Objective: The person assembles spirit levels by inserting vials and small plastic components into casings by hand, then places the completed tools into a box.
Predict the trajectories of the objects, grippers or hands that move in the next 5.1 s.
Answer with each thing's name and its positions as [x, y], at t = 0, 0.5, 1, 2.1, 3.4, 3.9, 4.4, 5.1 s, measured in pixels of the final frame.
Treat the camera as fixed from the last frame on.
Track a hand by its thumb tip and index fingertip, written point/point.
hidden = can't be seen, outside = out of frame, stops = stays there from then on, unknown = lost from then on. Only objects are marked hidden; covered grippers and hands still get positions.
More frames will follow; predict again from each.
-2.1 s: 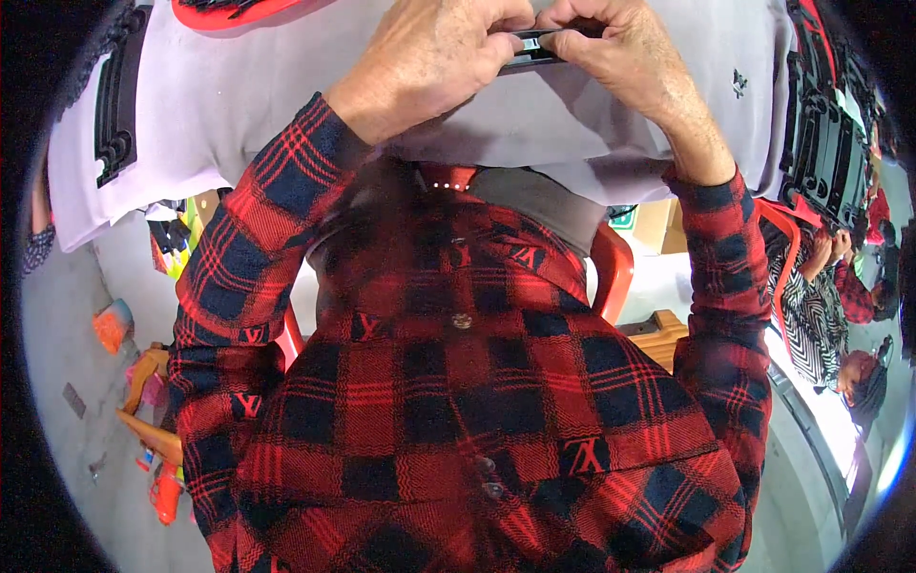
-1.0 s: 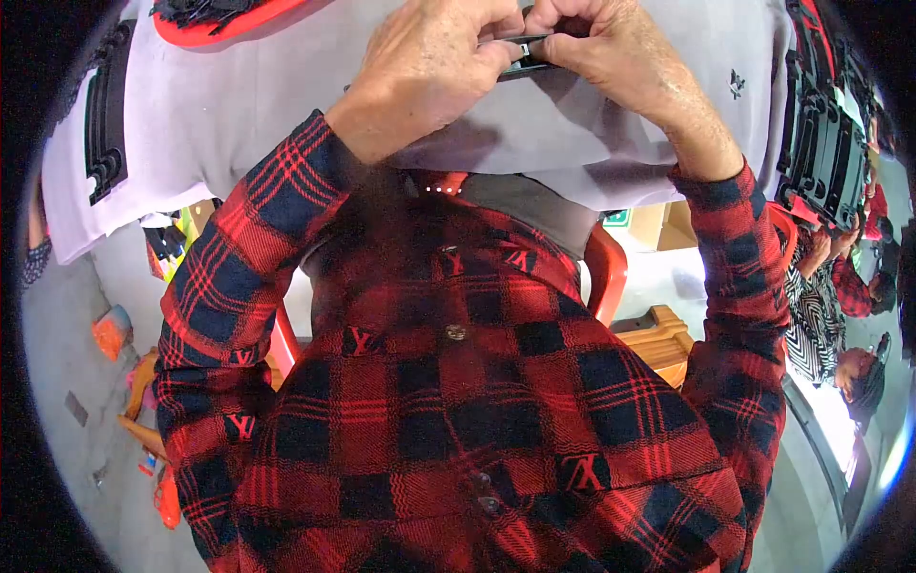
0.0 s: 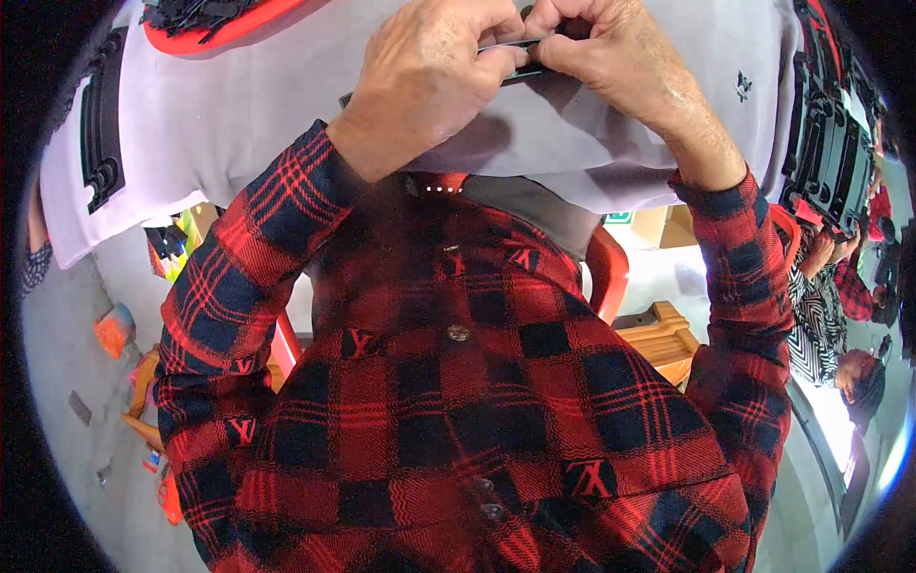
black spirit level casing: [515, 60] [518, 61] [511, 61] [512, 50] [512, 54] [523, 54] [494, 57] [494, 56]
left hand: [518, 51]/[506, 40] [523, 54]/[506, 40] [525, 50]/[510, 37] [486, 47]/[483, 20] [478, 101]/[508, 68] [485, 82]/[512, 48] [443, 89]/[450, 25] [448, 94]/[449, 30]
right hand: [538, 42]/[541, 52] [532, 44]/[544, 53] [522, 43]/[545, 50] [551, 30]/[546, 28] [529, 45]/[548, 41] [576, 35]/[575, 31] [538, 88]/[547, 55] [549, 88]/[537, 46]

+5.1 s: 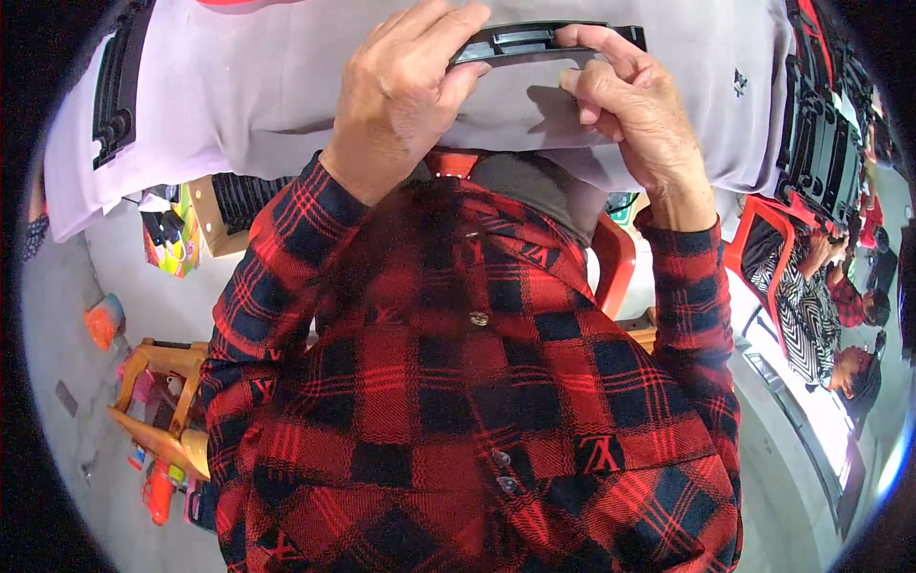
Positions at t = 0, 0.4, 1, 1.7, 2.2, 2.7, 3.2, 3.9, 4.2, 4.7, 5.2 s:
black spirit level casing: [518, 40] [502, 44] [529, 44] [145, 91] [143, 82] [142, 72] [141, 62] stops
left hand: [475, 70]/[483, 10] [475, 59]/[485, 2] [481, 76]/[503, 32] [155, 125]/[127, 127] [148, 84]/[120, 91] [132, 90]/[92, 99] [559, 37]/[563, 6] [556, 82]/[559, 61] [553, 81]/[555, 59] [547, 88]/[559, 52] [552, 84]/[557, 50]
right hand: [566, 71]/[554, 37] [541, 71]/[504, 26] [545, 77]/[519, 63] [470, 83]/[453, 64] [489, 59]/[486, 49] [486, 65]/[482, 55] [476, 81]/[487, 42] [450, 98]/[454, 83] [451, 97]/[455, 82] [467, 107]/[477, 95] [466, 96]/[478, 87]

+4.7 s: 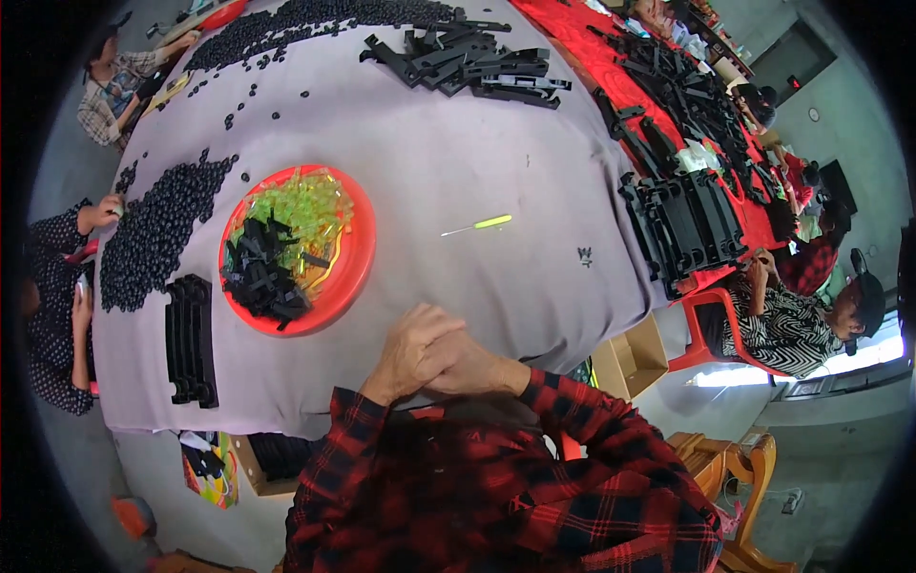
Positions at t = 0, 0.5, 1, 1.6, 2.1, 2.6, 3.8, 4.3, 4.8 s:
black spirit level casing: [517, 96] [517, 96] [517, 96] [517, 96] [516, 92] [509, 125] [416, 315] [419, 320] [412, 322]
left hand: [456, 354]/[457, 325] [456, 353]/[455, 325] [452, 336]/[452, 314] [458, 363]/[459, 339] [459, 368]/[463, 347] [458, 347]/[460, 330] [382, 344]/[368, 317] [388, 345]/[377, 317] [392, 345]/[380, 320]
right hand: [419, 380]/[422, 370] [416, 374]/[420, 365] [467, 291]/[458, 291] [556, 100]/[568, 75] [568, 93]/[567, 83] [554, 143]/[557, 146] [474, 303]/[466, 275] [419, 249]/[411, 237] [358, 201]/[355, 193]

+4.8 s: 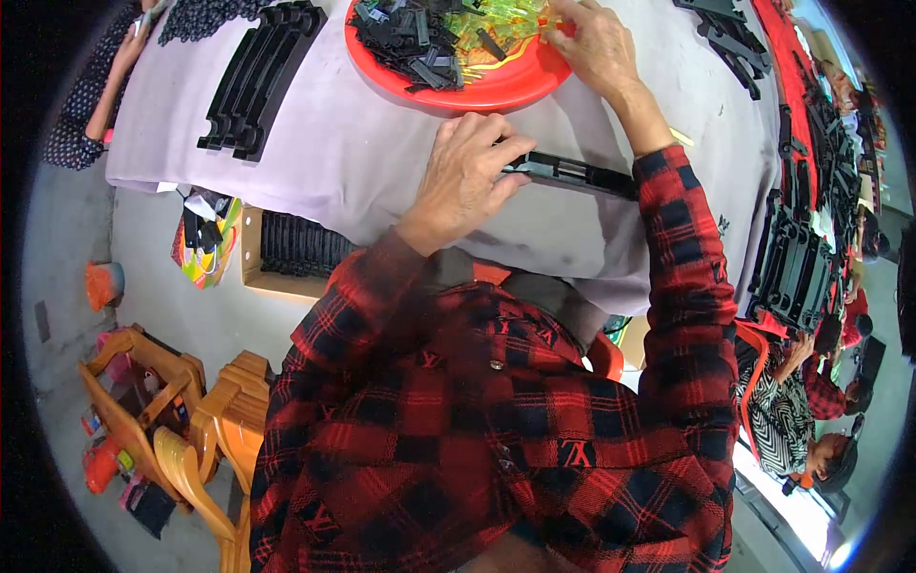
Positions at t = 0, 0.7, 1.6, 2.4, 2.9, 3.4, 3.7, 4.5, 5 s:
black spirit level casing: [570, 172] [569, 183] [569, 199] [571, 200] [566, 202] [571, 195] [568, 195] [566, 192] [560, 191]
green level vial: [548, 23] [591, 79] [573, 197] [573, 198] [570, 198] [577, 191] [570, 191] stops
left hand: [521, 181]/[529, 149] [524, 198]/[523, 165] [517, 209]/[526, 171] [524, 211]/[533, 176] [542, 218]/[564, 187] [544, 207]/[573, 195] [542, 206]/[564, 197] [543, 207]/[557, 196] [540, 209]/[552, 195]
right hand: [560, 26]/[561, 17] [611, 78]/[617, 82] [584, 202]/[595, 205] [574, 210]/[591, 196] [574, 226]/[590, 193] [578, 227]/[585, 192] [577, 231]/[583, 192] [571, 226]/[571, 202] [565, 220]/[567, 206]

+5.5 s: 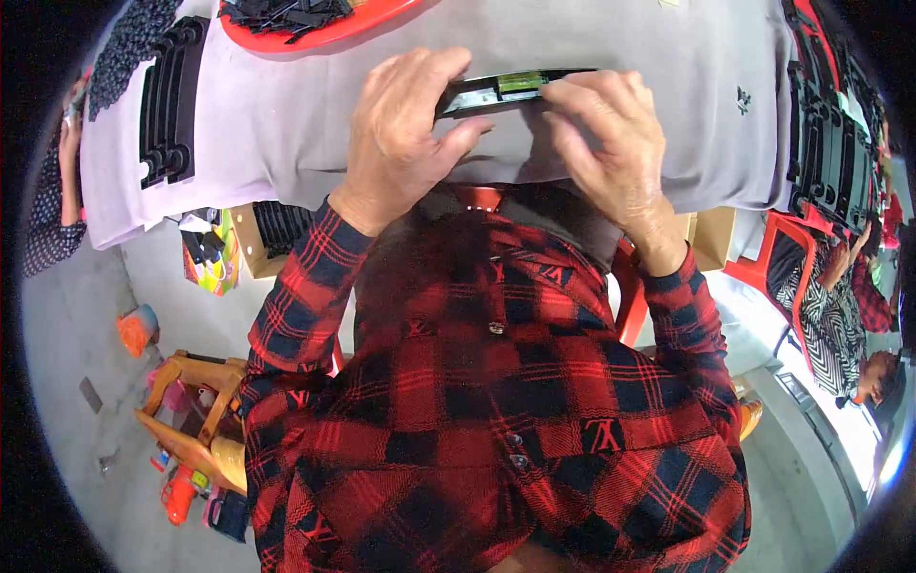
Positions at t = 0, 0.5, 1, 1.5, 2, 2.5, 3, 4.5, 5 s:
small black plastic strip: hidden hidden outside outside outside [506, 91] [536, 142] [533, 86] [545, 89]
left hand: [479, 118]/[473, 70] [484, 116]/[478, 68] [487, 122]/[485, 79] [502, 119]/[490, 75] [426, 61]/[396, 24] [480, 98]/[476, 80] [507, 146]/[506, 119] [518, 112]/[514, 48] [532, 115]/[527, 51]
right hand: [555, 117]/[550, 94] [516, 130]/[508, 105] [523, 135]/[518, 111] outside outside [521, 94]/[520, 84] [550, 142]/[553, 149] [566, 78]/[579, 97] [581, 80]/[582, 96]

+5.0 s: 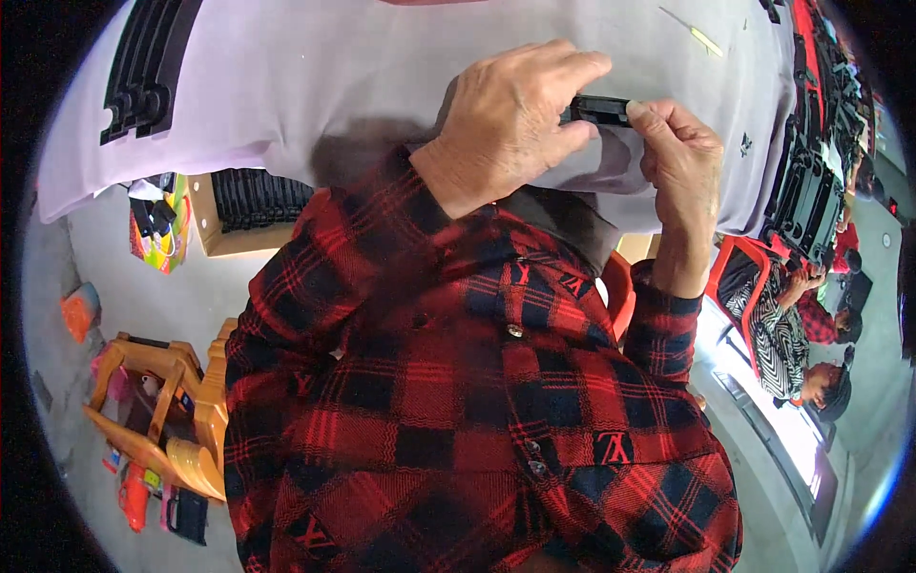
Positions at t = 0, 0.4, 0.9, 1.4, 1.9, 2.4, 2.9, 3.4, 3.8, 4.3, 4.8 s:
small black plastic strip: [605, 107] [608, 109] [605, 109] [605, 108] [606, 110] [585, 108] hidden hidden hidden [587, 105] [590, 104]
left hand: [582, 127]/[601, 66] [587, 132]/[606, 69] [578, 133]/[601, 76] [549, 132]/[580, 116] [553, 132]/[575, 114] [545, 131]/[569, 114] [521, 138]/[567, 113] [515, 139]/[560, 117] [518, 127]/[556, 105] [531, 117]/[544, 97] [537, 124]/[550, 100]
right hand: [632, 105]/[626, 118] [634, 107]/[630, 119] [631, 106]/[628, 120] [628, 108]/[624, 120] [621, 134]/[632, 116] [587, 144]/[588, 115] [589, 150]/[584, 121] [593, 157]/[583, 130] [598, 144]/[589, 125] [590, 128]/[579, 103] [590, 133]/[591, 107]

